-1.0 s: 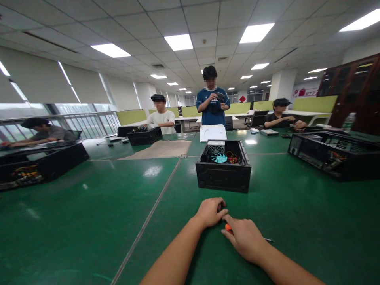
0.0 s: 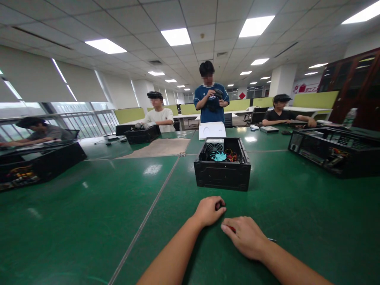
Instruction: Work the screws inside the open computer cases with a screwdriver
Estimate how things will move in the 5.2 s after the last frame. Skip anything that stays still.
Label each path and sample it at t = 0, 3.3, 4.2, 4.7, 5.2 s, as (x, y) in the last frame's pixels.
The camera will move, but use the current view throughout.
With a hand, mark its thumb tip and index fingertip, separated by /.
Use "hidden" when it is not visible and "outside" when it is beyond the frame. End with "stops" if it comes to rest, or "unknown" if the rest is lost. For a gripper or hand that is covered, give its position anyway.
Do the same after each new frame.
orange and black screwdriver: (240, 232) (212, 231) (229, 237) (236, 239) (234, 241)
right hand: (224, 225)/(224, 230) (211, 240)/(214, 230) unknown

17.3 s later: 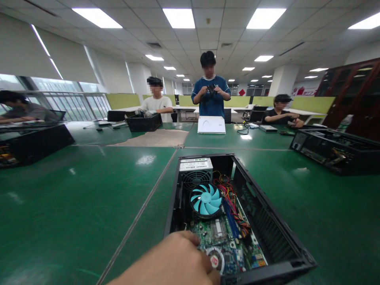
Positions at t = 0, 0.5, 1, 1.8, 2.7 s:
open black computer case with teal fan: hidden (232, 208) (231, 172) (231, 172) (240, 212)
orange and black screwdriver: hidden hidden (236, 239) (243, 237) (284, 177)

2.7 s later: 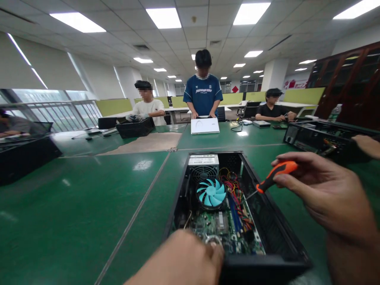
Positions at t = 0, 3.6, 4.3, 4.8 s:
open black computer case with teal fan: (230, 218) hidden hidden (234, 226)
orange and black screwdriver: (269, 180) (195, 234) hidden hidden
right hand: (276, 176)/(278, 158) (203, 231)/(193, 231) outside/(214, 257) unknown

